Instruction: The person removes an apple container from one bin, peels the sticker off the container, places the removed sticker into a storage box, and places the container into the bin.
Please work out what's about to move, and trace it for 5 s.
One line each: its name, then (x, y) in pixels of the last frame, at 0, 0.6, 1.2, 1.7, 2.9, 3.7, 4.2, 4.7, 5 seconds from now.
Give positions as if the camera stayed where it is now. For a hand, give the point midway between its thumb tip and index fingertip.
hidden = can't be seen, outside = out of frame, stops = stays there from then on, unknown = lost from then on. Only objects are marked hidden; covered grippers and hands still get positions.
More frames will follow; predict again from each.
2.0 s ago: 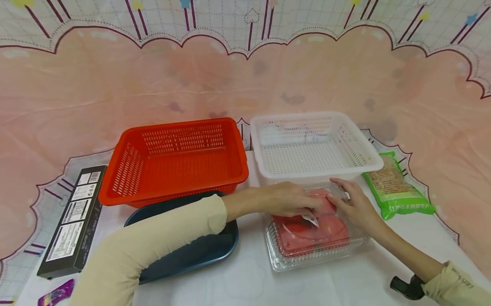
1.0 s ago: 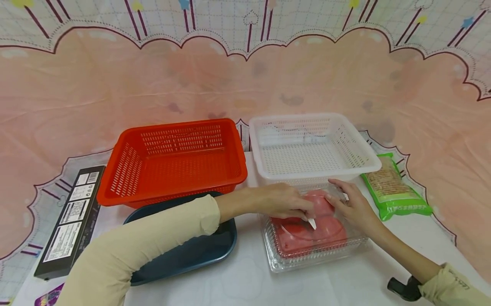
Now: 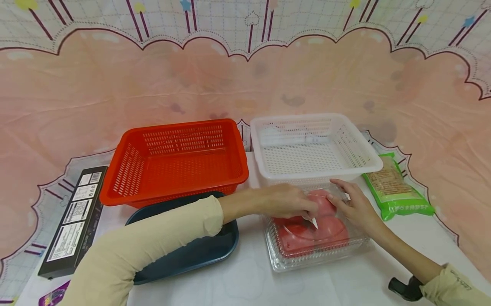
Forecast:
small white printed sticker: (313, 222) (311, 220) (309, 217) (307, 216) (302, 216) (299, 216) (298, 215) stops
left hand: (304, 220) (301, 223) (299, 223) (296, 222) (289, 222) (285, 222) (283, 221) stops

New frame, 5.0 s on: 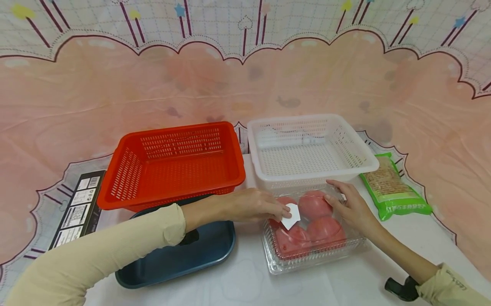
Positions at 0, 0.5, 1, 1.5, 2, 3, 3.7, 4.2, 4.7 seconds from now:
small white printed sticker: (291, 216) (289, 216) (284, 217) (244, 217) (199, 221) (184, 241) (185, 243) (185, 241) hidden
left hand: (276, 221) (274, 223) (268, 222) (238, 215) (199, 226) (181, 250) (183, 250) (184, 240) (230, 215)

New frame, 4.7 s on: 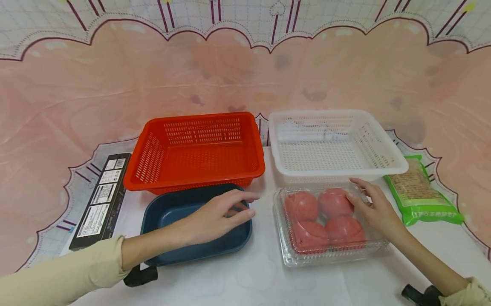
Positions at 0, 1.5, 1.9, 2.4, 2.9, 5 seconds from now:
clear plastic container of red fruit: (328, 223) (328, 223) (328, 223) (328, 223) (329, 224) (333, 127)
left hand: (251, 207) (284, 213) (288, 216) (288, 213) (288, 213) (296, 115)
right hand: (344, 187) (355, 196) stops

